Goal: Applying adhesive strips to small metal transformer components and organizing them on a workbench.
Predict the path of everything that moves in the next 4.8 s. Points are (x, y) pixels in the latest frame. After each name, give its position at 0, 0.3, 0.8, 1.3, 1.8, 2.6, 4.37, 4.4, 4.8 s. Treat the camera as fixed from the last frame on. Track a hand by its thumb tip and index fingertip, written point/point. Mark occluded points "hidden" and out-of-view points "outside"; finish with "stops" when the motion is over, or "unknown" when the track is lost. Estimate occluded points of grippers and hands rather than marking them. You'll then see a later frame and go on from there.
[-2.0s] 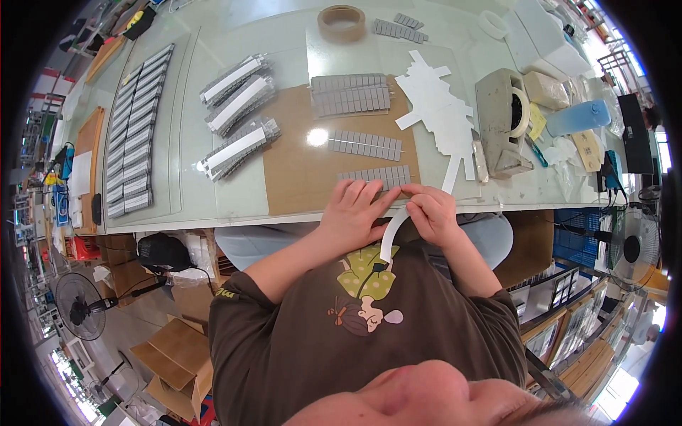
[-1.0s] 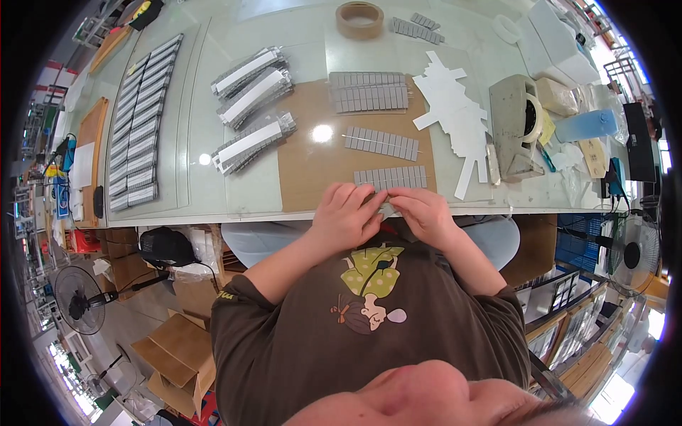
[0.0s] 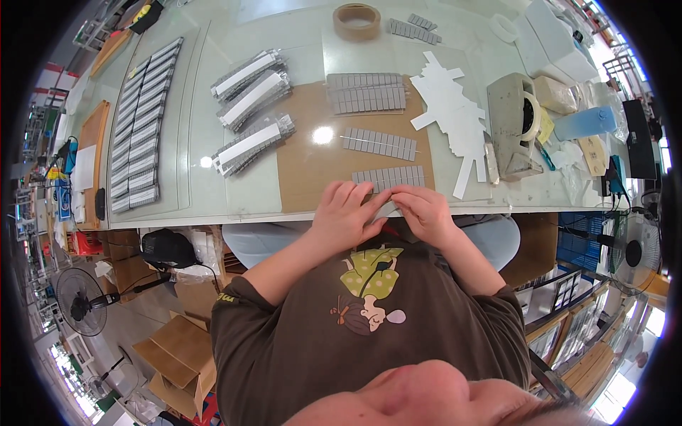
white paper strip: (388, 210) (391, 211) (391, 208) (383, 182) (389, 181) (400, 182) stops
left hand: (382, 220)/(388, 193) (372, 223)/(380, 199) (356, 215)/(360, 199) (357, 214)/(360, 198) (356, 215)/(360, 199) (348, 215)/(356, 199) (380, 198)/(381, 190) (381, 195)/(382, 187) (379, 190)/(371, 184)
right hand: (398, 204)/(396, 198) (406, 208)/(402, 201) (426, 190)/(424, 182) (419, 171)/(418, 166) (421, 174)/(421, 165) (532, 144)/(528, 145) (418, 192)/(419, 192) (418, 188)/(420, 188) (416, 183)/(422, 185)

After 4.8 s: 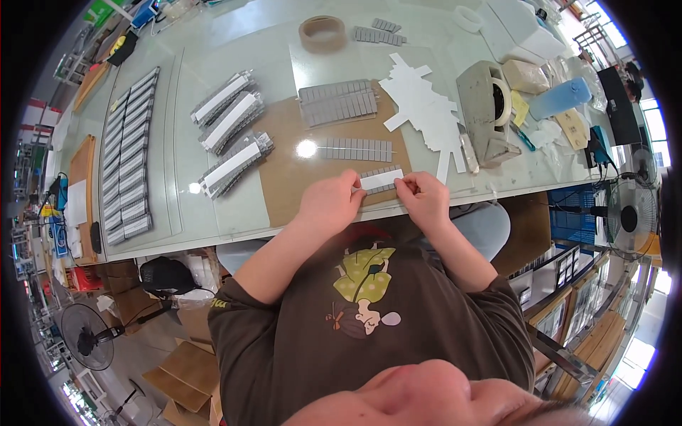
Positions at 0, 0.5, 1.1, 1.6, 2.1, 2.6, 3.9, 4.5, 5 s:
white paper strip: (377, 180) (376, 180) (369, 182) (369, 182) (369, 182) (369, 182) (369, 182) (367, 184) (313, 226)
grey segmented metal strip: (377, 180) (376, 180) (369, 183) (369, 183) (369, 183) (369, 183) (369, 183) (368, 186) (315, 229)
left hand: (362, 195)/(353, 189) (362, 193)/(350, 191) (320, 208)/(313, 204) (339, 227)/(333, 198) (342, 221)/(336, 192) (340, 223)/(332, 192) (347, 226)/(344, 198) (345, 224)/(342, 199) (311, 234)/(322, 235)
right hand: (398, 183)/(403, 184) (399, 199)/(402, 182) (397, 203)/(401, 179) (377, 203)/(379, 182) (498, 137)/(504, 136) (507, 149)/(510, 146) (367, 208)/(353, 198) (377, 202)/(382, 182) (350, 233)/(344, 210)

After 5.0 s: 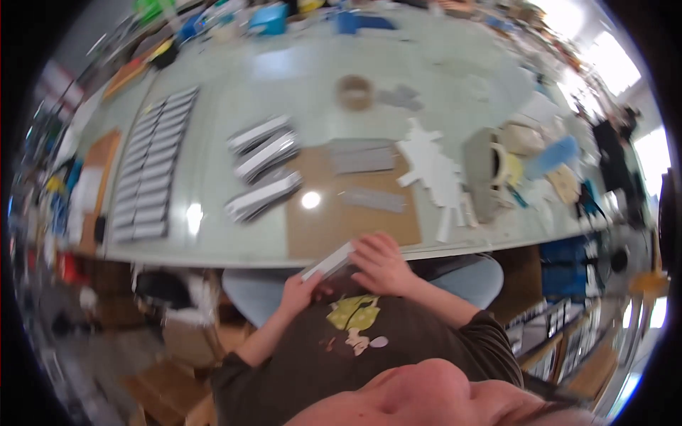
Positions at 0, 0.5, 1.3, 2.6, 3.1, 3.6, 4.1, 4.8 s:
white paper strip: (328, 262) (255, 191) (263, 192) stops
grey segmented metal strip: (329, 264) (256, 193) (264, 193) stops
grey segmented metal strip: (373, 199) (373, 199) (371, 219) (362, 226) stops
left hand: (319, 273)/(329, 276) (242, 202)/(237, 212) (281, 210)/(270, 187) (342, 264)/(340, 245) (343, 262)/(341, 243) (344, 261)/(343, 243) (342, 262)/(340, 244) (376, 261)/(375, 238)
right hand: (357, 275)/(354, 253) (368, 258)/(368, 242) (398, 218)/(403, 200) (405, 226)/(403, 215) (392, 218)/(390, 213) (391, 218)/(389, 213) (443, 223)/(445, 214) (500, 185)/(498, 188)

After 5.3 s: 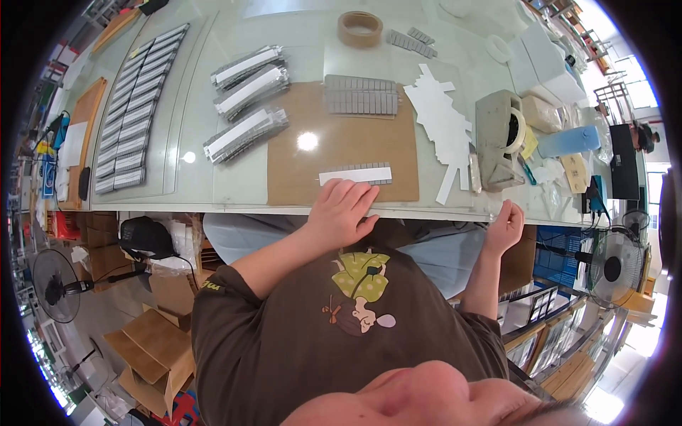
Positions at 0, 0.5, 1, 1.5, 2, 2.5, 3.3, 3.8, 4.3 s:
piece of clear tape: hidden hidden hidden (372, 221) (356, 219) (358, 211) (368, 200) (368, 181) (369, 179)
left hand: (372, 217)/(375, 190) (383, 220)/(387, 187) (382, 222)/(383, 187) (372, 233)/(370, 202) (361, 242)/(351, 225) (343, 232)/(339, 212) (350, 199)/(346, 198) (352, 185)/(345, 178) (352, 184)/(341, 182)
right hand: (503, 203)/(500, 204) (419, 211)/(422, 209) (390, 207)/(395, 203) (380, 234)/(385, 230) (374, 239)/(366, 230) (373, 233)/(371, 225) (385, 193)/(385, 197) (387, 180)/(390, 182) (388, 181)/(395, 172)

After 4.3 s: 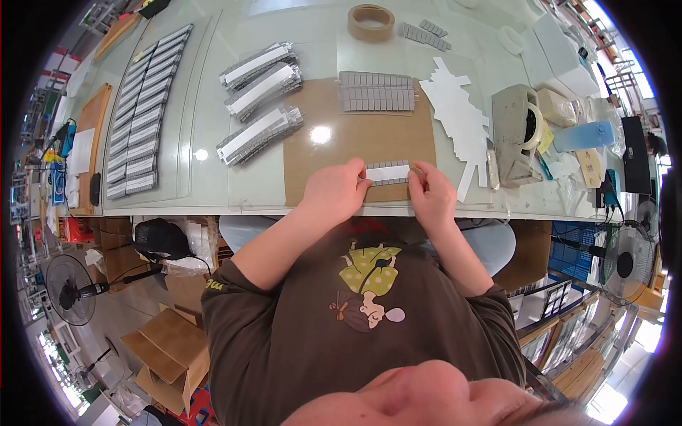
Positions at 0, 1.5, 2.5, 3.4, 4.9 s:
left hand: (368, 184)/(357, 181) (341, 214)/(339, 181) (336, 215)/(335, 182) (349, 219)/(340, 196) (354, 228)/(354, 214)
right hand: (405, 178)/(411, 169) (448, 184)/(463, 168) (521, 178)/(525, 174) (369, 206)/(354, 190) (399, 191)/(402, 167)

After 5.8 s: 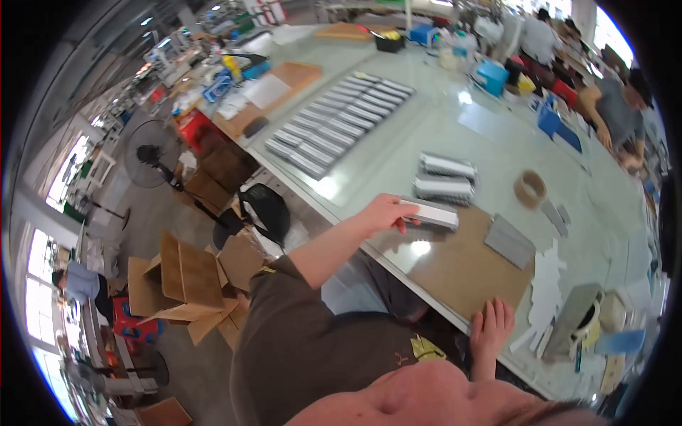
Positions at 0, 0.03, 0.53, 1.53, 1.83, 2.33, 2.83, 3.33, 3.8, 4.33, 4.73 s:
grey segmented metal strip: hidden hidden hidden hidden hidden hidden (490, 278) (474, 300) (466, 310) (473, 308) (488, 304)
left hand: (414, 214)/(414, 219) (415, 209)/(415, 214) (436, 273)/(432, 267) (436, 293)/(434, 291) (436, 287)/(437, 283) (441, 295)/(441, 293) (440, 295)/(441, 293) (439, 298)/(442, 294) (438, 293)/(442, 289) (441, 294)/(445, 290) (434, 307)/(445, 296)
right hand: (478, 314)/(489, 303) (478, 315)/(489, 304) (479, 317)/(489, 306) (502, 258)/(504, 257) (505, 255)/(510, 253) (504, 266)/(509, 258) (494, 302)/(507, 285) (474, 326)/(491, 310) (470, 335)/(483, 323) (476, 332)/(493, 318) (495, 324)/(510, 310)

